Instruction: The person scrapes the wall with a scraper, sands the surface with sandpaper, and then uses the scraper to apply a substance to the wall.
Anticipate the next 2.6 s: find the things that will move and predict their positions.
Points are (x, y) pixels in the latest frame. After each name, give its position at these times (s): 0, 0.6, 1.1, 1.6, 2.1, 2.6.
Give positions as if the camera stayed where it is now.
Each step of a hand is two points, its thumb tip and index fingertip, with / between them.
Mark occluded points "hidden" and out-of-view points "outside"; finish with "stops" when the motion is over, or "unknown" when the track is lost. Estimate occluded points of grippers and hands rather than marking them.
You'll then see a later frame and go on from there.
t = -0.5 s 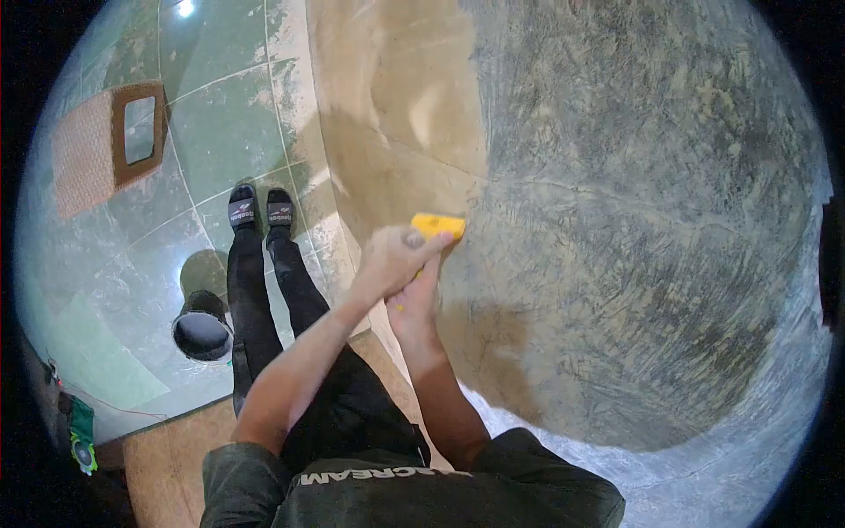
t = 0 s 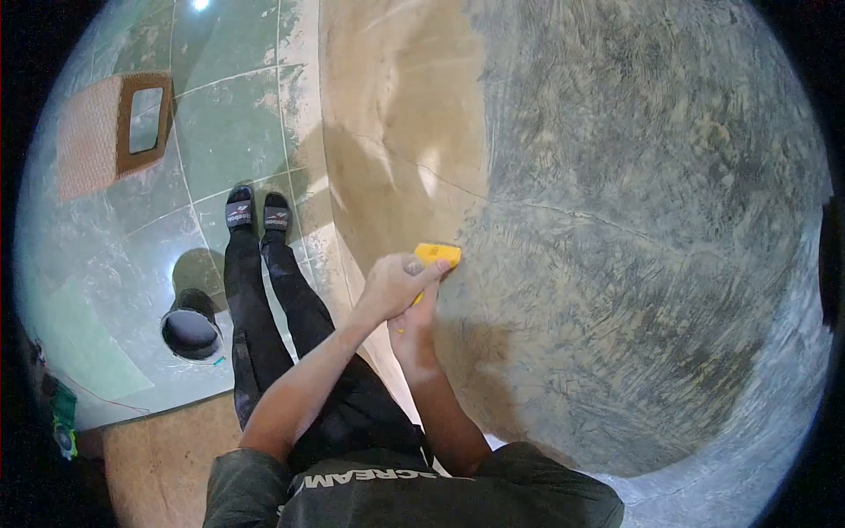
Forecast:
yellow scraper: (436, 257) (450, 198) (445, 182) (453, 197) (451, 148) (450, 110)
left hand: (443, 258)/(413, 275) (467, 206)/(421, 229) (458, 192)/(412, 213) (465, 200)/(419, 226) (464, 151)/(425, 187) (465, 118)/(418, 153)
right hand: (437, 266)/(415, 256) (455, 215)/(423, 209) (440, 206)/(407, 200) (451, 209)/(421, 195) (455, 164)/(420, 164) (445, 146)/(422, 138)

